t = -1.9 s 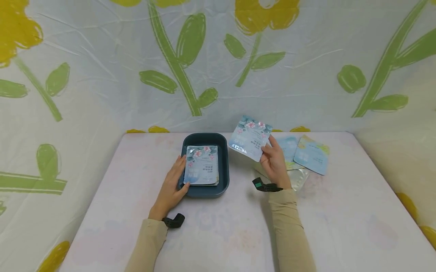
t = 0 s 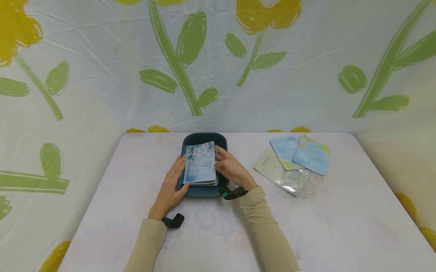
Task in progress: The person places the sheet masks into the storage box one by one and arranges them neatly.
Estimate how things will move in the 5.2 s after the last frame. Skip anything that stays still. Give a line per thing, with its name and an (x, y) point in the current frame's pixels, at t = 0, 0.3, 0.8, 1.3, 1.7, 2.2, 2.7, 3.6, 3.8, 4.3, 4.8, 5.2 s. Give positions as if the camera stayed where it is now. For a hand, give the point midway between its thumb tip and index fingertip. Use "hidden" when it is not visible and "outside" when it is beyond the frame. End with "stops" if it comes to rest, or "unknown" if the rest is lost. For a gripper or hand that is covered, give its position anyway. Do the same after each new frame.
right hand: (222, 155) (222, 154) (225, 151) (225, 151) (225, 150) (236, 145) (257, 141) (327, 153) (332, 157) (316, 161) (321, 163) (328, 160)

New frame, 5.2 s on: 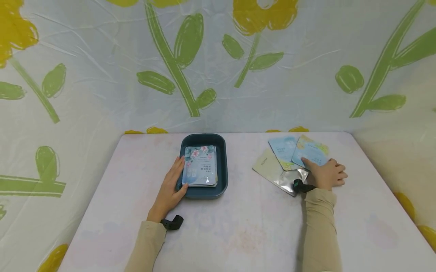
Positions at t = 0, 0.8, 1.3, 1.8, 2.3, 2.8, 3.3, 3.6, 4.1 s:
blue and yellow sheet mask: (311, 153) (314, 156) (315, 161) (313, 157) (302, 150) (291, 143) (278, 139) (268, 138) (249, 139)
right hand: (326, 159) (327, 168) (335, 168) (333, 164) (323, 155) (311, 150) (295, 148) (286, 149) (268, 147)

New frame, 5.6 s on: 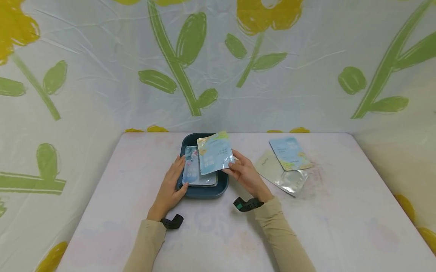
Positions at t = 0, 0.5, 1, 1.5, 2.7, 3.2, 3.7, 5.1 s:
blue and yellow sheet mask: (215, 153) (207, 160) (202, 162) stops
right hand: (236, 156) (228, 160) (223, 163) (220, 163) (227, 156) (243, 149) (274, 143) (306, 159)

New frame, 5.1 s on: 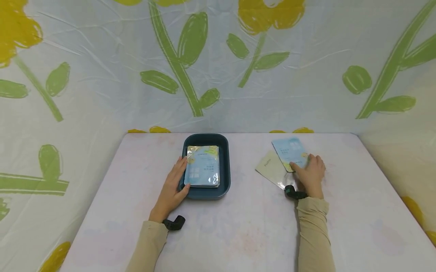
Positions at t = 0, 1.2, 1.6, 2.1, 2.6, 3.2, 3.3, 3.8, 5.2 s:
blue and yellow sheet mask: (292, 153) (296, 155) (298, 157) (302, 156) (298, 153) (290, 148) (289, 148) (274, 147) (222, 146)
right hand: (309, 160) (315, 163) (318, 163) (322, 161) (321, 158) (312, 153) (309, 153) (292, 152) (243, 149)

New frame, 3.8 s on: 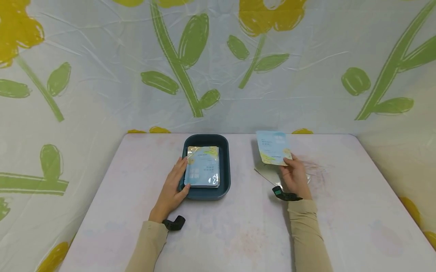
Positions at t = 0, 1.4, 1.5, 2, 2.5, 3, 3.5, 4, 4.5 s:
blue and yellow sheet mask: (274, 147) (222, 146) (219, 148) (206, 157) (201, 160) (202, 163) stops
right hand: (292, 153) (243, 150) (239, 152) (227, 161) (221, 164) (220, 164) (211, 168) (200, 167) (201, 169)

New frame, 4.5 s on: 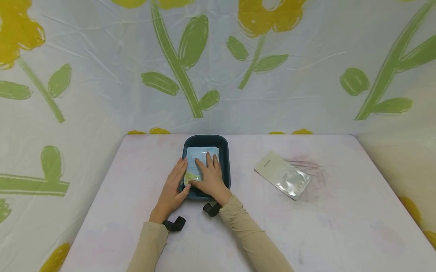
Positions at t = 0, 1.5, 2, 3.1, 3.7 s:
right hand: (201, 169) (291, 156) (286, 166) (288, 167) unknown

